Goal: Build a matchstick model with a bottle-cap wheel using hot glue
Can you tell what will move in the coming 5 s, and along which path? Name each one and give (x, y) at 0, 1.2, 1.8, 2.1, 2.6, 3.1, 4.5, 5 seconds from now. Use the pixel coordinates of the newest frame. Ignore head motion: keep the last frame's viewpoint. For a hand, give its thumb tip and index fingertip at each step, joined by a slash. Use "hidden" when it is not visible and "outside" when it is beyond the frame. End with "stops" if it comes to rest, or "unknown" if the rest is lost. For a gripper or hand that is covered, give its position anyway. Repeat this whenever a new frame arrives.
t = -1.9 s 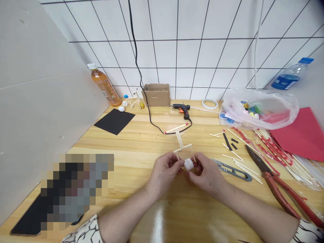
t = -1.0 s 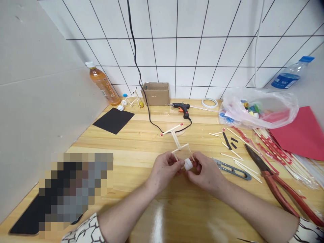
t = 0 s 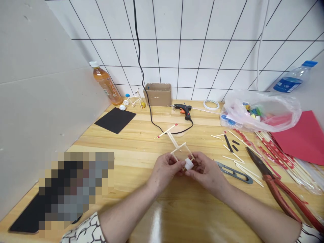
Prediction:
left hand: (189, 161)/(181, 165) (185, 158)/(178, 163) (186, 159)/(180, 161) (186, 160)/(180, 163) (189, 161)/(182, 164) (188, 161)/(182, 165) (185, 157)/(184, 160) (186, 158)/(187, 157)
right hand: (187, 171)/(187, 161) (188, 166)/(185, 157) (190, 163)/(186, 157) (189, 163)/(186, 158) (189, 163)/(186, 157) (189, 163)/(186, 158) (189, 163)/(186, 156) (191, 164)/(188, 153)

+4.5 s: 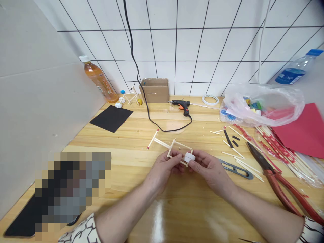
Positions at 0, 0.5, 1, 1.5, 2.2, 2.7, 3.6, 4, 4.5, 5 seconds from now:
right hand: (188, 161)/(185, 154) (190, 162)/(187, 150) (191, 161)/(189, 148) (191, 161)/(189, 147) (192, 161)/(190, 147) (191, 161)/(190, 148) stops

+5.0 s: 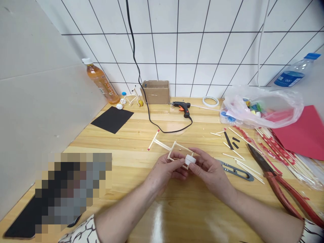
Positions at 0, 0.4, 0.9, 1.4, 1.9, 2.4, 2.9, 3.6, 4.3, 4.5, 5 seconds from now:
matchstick model with white bottle-cap wheel: (172, 149) (172, 149) (171, 150) (172, 151) (173, 153) (171, 153) (166, 149) (144, 162) (163, 167) (165, 165) (166, 158)
red-handled pliers: (273, 175) (273, 175) (273, 175) (273, 175) (273, 175) (273, 175) (273, 176) (183, 165) (177, 160) (176, 155) (170, 145)
left hand: (186, 159)/(186, 160) (187, 159)/(186, 160) (189, 161)/(187, 160) (190, 163)/(188, 161) (191, 165)/(191, 161) (188, 164)/(188, 160) (183, 164)/(183, 157) (155, 188)/(162, 178) (169, 195)/(176, 189) (172, 192)/(177, 186) (172, 182)/(177, 177)
right hand: (190, 163)/(188, 150) (190, 164)/(188, 151) (189, 164)/(188, 152) (189, 166)/(187, 153) (189, 168)/(187, 154) (224, 179)/(225, 155) (285, 200)/(286, 181) (203, 179)/(182, 165) (197, 168)/(179, 156) (193, 164)/(178, 153) (185, 150)/(174, 142)

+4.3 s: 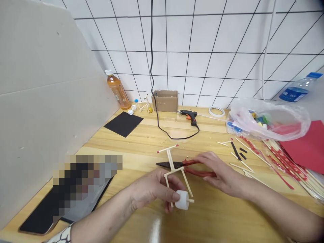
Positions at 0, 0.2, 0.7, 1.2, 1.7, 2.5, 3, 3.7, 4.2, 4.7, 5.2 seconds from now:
matchstick model with white bottle-cap wheel: (174, 171) (176, 170) (176, 163) (178, 166) (181, 161) stops
red-handled pliers: (186, 166) (184, 162) (178, 152) stops
left hand: (181, 200)/(186, 195) (184, 197)/(187, 192) (183, 187)/(186, 183) (185, 190)/(188, 187) (183, 184)/(180, 173) (180, 183)/(177, 166) (181, 177)/(188, 169) (177, 183)/(183, 177) (177, 183)/(184, 180) (177, 183)/(183, 179) (179, 184)/(183, 183)
right hand: (205, 175)/(189, 162) (201, 171)/(187, 160) (193, 157)/(182, 148) (185, 166)/(185, 162) (185, 161)/(189, 160) (183, 161)/(187, 162) (184, 161)/(187, 161) (185, 160)/(188, 161) (186, 161)/(188, 161) (188, 165)/(189, 160) (188, 169)/(189, 162)

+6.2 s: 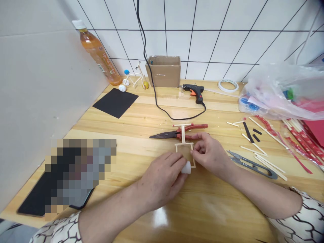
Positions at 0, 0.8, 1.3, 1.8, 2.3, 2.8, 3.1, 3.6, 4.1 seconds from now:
left hand: (183, 173)/(187, 171) (182, 171)/(187, 170) (183, 171)/(188, 168) (184, 171)/(187, 166) (186, 170)/(189, 165) (186, 171)/(189, 163) (186, 172)/(188, 166) (188, 177)/(189, 168) (178, 159)/(179, 154)
right hand: (191, 152)/(191, 140) (190, 152)/(192, 140) (192, 155)/(194, 145) (192, 160)/(195, 157) (191, 159)/(196, 160) (190, 157)/(196, 161) (190, 159)/(195, 161) (190, 160)/(195, 163) (191, 158)/(197, 161)

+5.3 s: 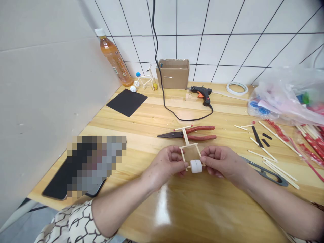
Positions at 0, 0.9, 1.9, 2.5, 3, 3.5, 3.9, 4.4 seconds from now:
left hand: (193, 164)/(187, 155) (195, 168)/(187, 159) (196, 168)/(188, 161) (196, 172)/(187, 162) (196, 170)/(188, 161) (196, 169)/(186, 159) (195, 168)/(186, 158) (193, 167)/(185, 160)

